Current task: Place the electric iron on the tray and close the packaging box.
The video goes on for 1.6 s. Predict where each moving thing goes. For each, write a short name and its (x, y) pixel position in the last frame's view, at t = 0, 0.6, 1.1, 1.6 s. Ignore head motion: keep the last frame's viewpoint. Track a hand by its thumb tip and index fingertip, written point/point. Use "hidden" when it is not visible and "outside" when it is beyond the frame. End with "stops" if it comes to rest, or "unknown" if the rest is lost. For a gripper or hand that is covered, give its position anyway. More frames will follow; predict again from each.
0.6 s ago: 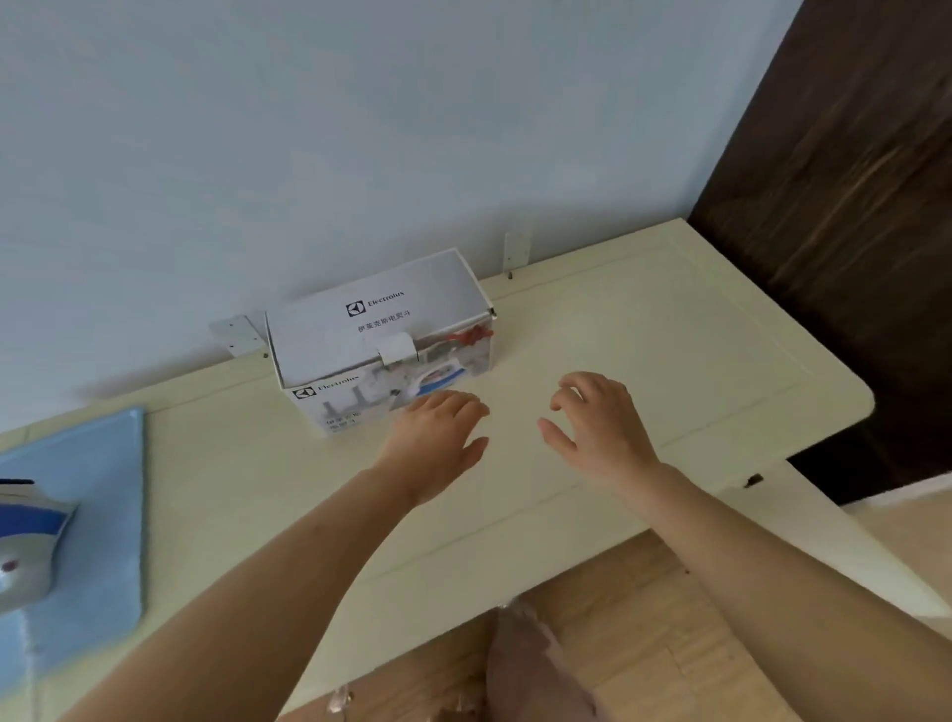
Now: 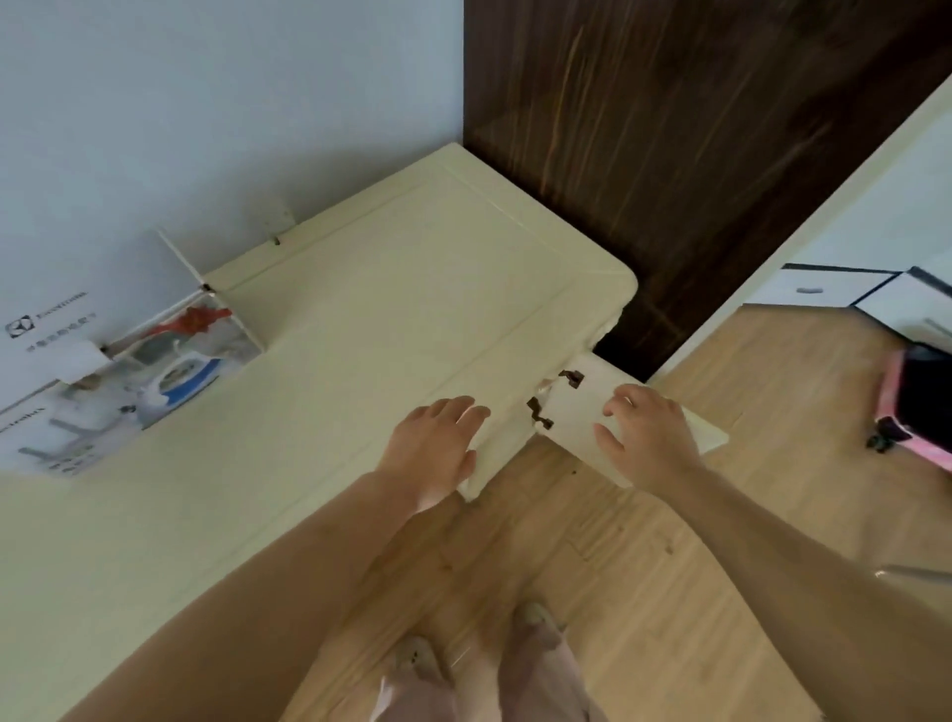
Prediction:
cream cabinet door: (610, 414) (638, 410) (624, 420) (560, 420)
left hand: (480, 442)/(491, 398) (587, 428)/(585, 399) (568, 465)/(570, 442) (533, 500)/(525, 497)
right hand: (595, 417)/(601, 402) (702, 450)/(705, 412) (692, 460)/(691, 463) (561, 457)/(547, 469)

